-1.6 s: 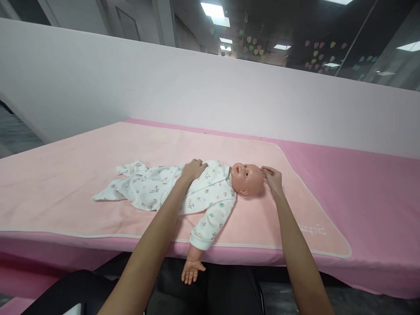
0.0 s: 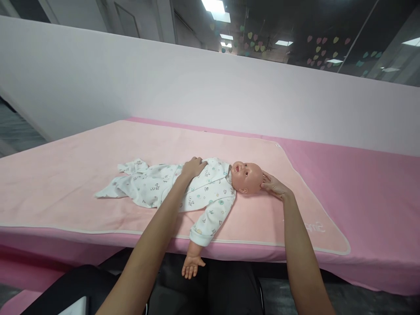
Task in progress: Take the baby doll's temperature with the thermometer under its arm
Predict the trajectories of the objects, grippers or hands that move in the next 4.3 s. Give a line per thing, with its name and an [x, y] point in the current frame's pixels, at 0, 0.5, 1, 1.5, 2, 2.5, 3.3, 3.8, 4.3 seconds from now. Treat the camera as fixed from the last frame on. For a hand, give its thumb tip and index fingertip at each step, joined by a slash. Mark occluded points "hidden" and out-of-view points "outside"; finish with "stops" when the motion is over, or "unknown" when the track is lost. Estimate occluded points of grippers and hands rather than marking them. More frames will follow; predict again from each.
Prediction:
left hand: [206, 162]/[203, 164] [206, 162]/[203, 164] [206, 162]/[203, 164] [206, 162]/[203, 164] [206, 162]/[203, 164] [205, 162]/[203, 163] [217, 161]/[219, 166] [212, 155]/[214, 160] [213, 156]/[215, 161]
right hand: [260, 185]/[255, 169] [260, 185]/[256, 177] [250, 169]/[249, 163] [258, 164]/[247, 164] [266, 163]/[261, 158] [259, 165]/[246, 168] [220, 163]/[219, 166] [222, 162]/[219, 164] [232, 141]/[228, 145]

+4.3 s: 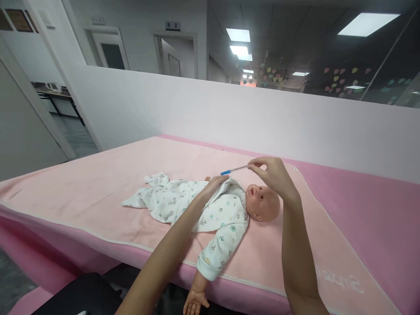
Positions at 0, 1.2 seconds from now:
glass thermometer with blue end: [236, 169] [240, 143]
left hand: [229, 176]/[231, 181] [233, 184]/[235, 186]
right hand: [251, 165]/[246, 168] [268, 151]/[265, 148]

